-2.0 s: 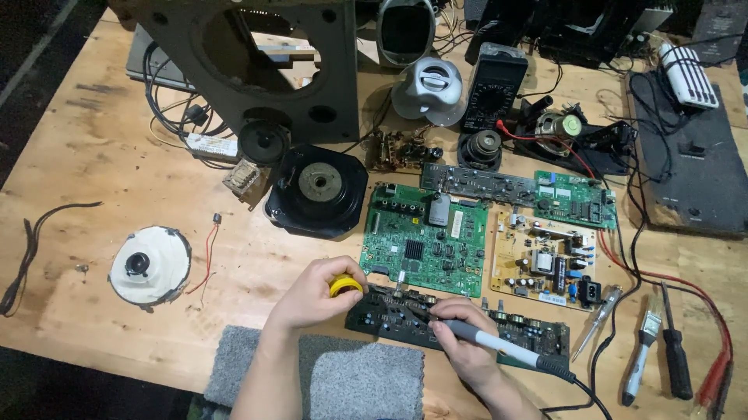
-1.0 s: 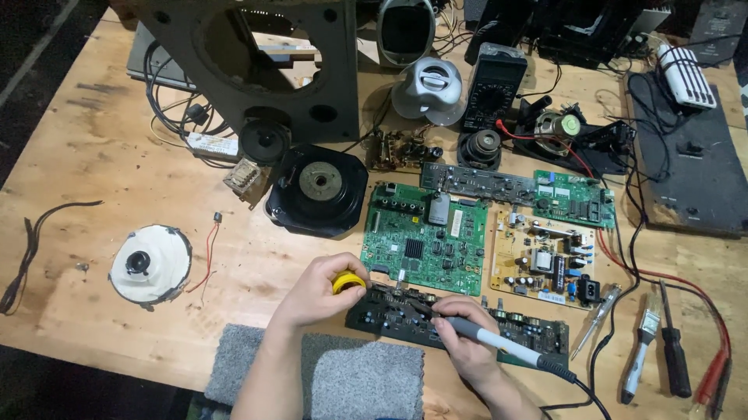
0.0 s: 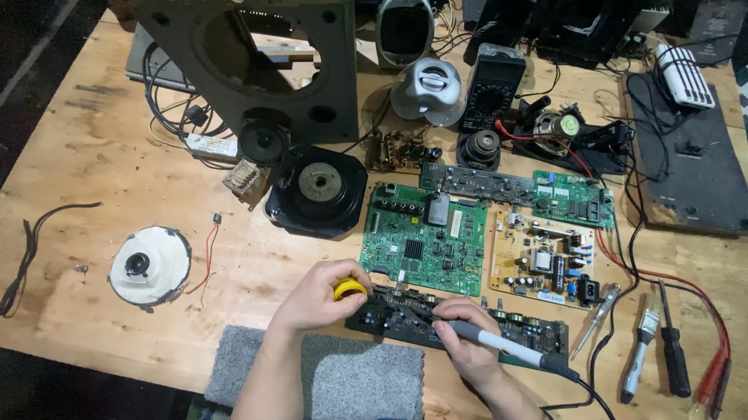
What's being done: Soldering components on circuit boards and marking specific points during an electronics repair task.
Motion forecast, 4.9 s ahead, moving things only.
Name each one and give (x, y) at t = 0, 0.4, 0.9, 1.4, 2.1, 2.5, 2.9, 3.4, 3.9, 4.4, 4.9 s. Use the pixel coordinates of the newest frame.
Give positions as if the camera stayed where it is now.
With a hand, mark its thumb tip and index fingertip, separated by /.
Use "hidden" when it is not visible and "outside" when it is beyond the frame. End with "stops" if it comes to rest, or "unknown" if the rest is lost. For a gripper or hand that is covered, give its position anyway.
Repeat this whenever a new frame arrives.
yellow solder wire spool: (351, 289) (352, 290) (351, 286) (353, 289) (359, 293) (358, 291) (360, 293) (359, 295) stops

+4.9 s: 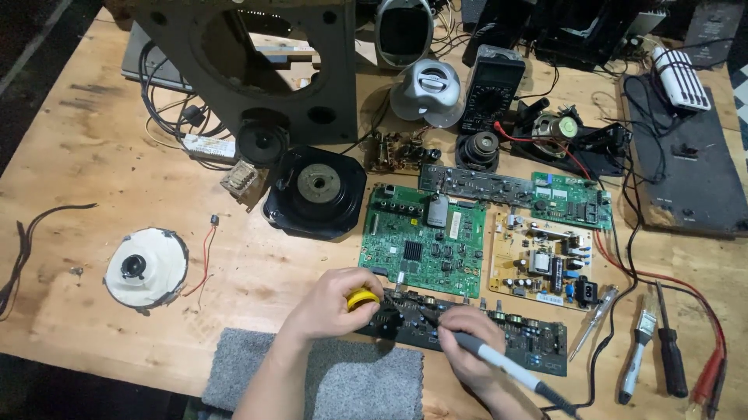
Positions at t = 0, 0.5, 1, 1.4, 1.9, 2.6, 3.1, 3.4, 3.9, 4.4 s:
gray and white soldering iron: (490, 355) (490, 370) (485, 363) (481, 369) (507, 361) (487, 368) (478, 377) (469, 388) (476, 380) (478, 377)
right hand: (440, 329)/(440, 328) (443, 338)/(441, 337) (442, 332)/(438, 332) (439, 335)/(436, 336) (454, 333)/(453, 332) (438, 341)/(434, 340) (432, 346)/(430, 345) (425, 355)/(423, 354) (428, 350)/(426, 348) (432, 346)/(428, 345)

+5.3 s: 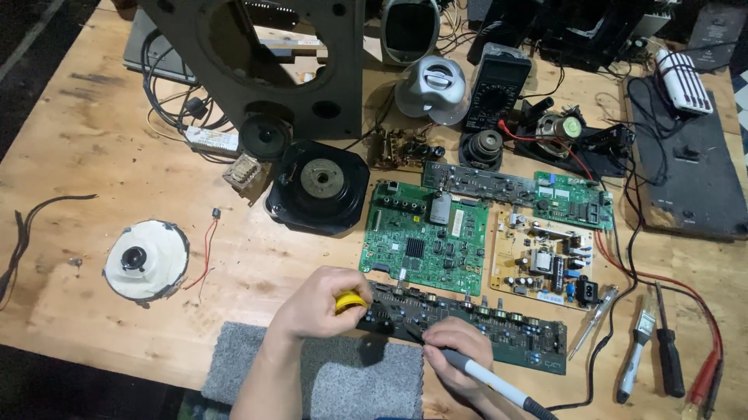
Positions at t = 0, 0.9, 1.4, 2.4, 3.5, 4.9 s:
yellow solder wire spool: (351, 302) (342, 300) (342, 298) (336, 296) (331, 298) (334, 302)
gray and white soldering iron: (476, 370) (469, 363) (472, 364) (464, 360) (476, 363) (470, 333)
left hand: (357, 309)/(362, 308) (348, 306)/(352, 306) (347, 303)/(351, 303) stops
right hand: (426, 346)/(425, 342) (418, 346)/(419, 338) (421, 344)/(421, 337) (414, 345)/(415, 333) (427, 350)/(425, 337) (427, 327)/(426, 316)

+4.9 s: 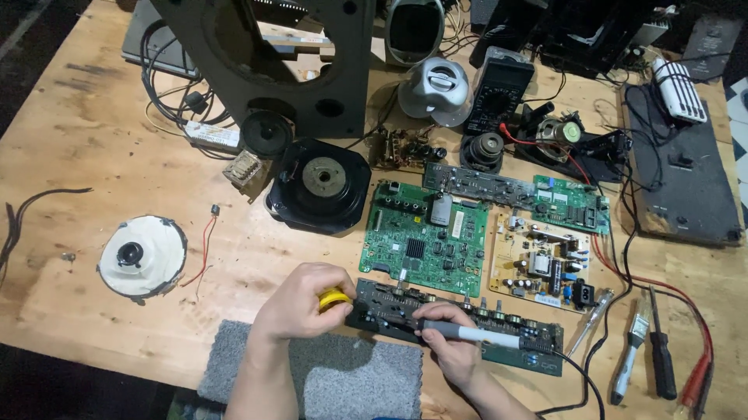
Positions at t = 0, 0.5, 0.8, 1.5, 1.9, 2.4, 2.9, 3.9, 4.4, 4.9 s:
gray and white soldering iron: (470, 334) (479, 331) (478, 338) (461, 349) (460, 351) (465, 352) (459, 356) (474, 346) (468, 341) (470, 340)
left hand: (346, 306)/(346, 304) (354, 311)/(352, 309) (348, 298)/(349, 297) (348, 292)/(349, 291) (347, 289)/(348, 288) (347, 292)/(350, 291) (348, 295)/(351, 294) stops

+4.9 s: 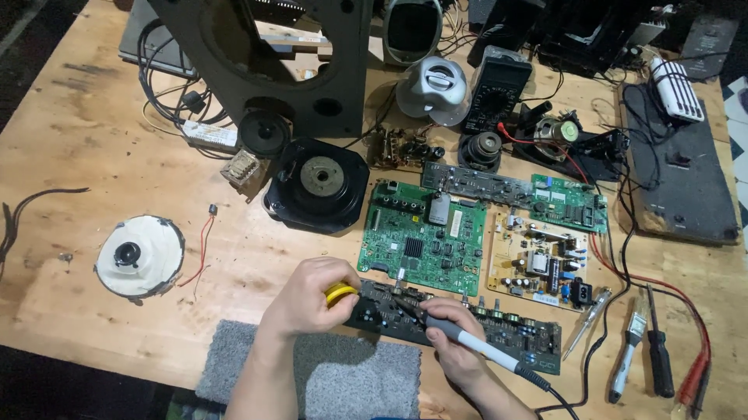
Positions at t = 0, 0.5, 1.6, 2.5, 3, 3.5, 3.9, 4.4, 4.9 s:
yellow solder wire spool: (341, 295) (341, 294) (346, 298) (353, 299) stops
gray and white soldering iron: (469, 339) (480, 341) (477, 337) (480, 336) (482, 337) (486, 338) (483, 338) (487, 337) (490, 338)
left hand: (351, 296)/(353, 294) (352, 296)/(354, 294) (358, 301)/(360, 298) (364, 301)/(366, 300) stops
right hand: (430, 327)/(427, 313) (441, 328)/(438, 314) (438, 325)/(436, 313) (441, 324)/(439, 312) (441, 322)/(440, 312) (443, 321)/(442, 313) stops

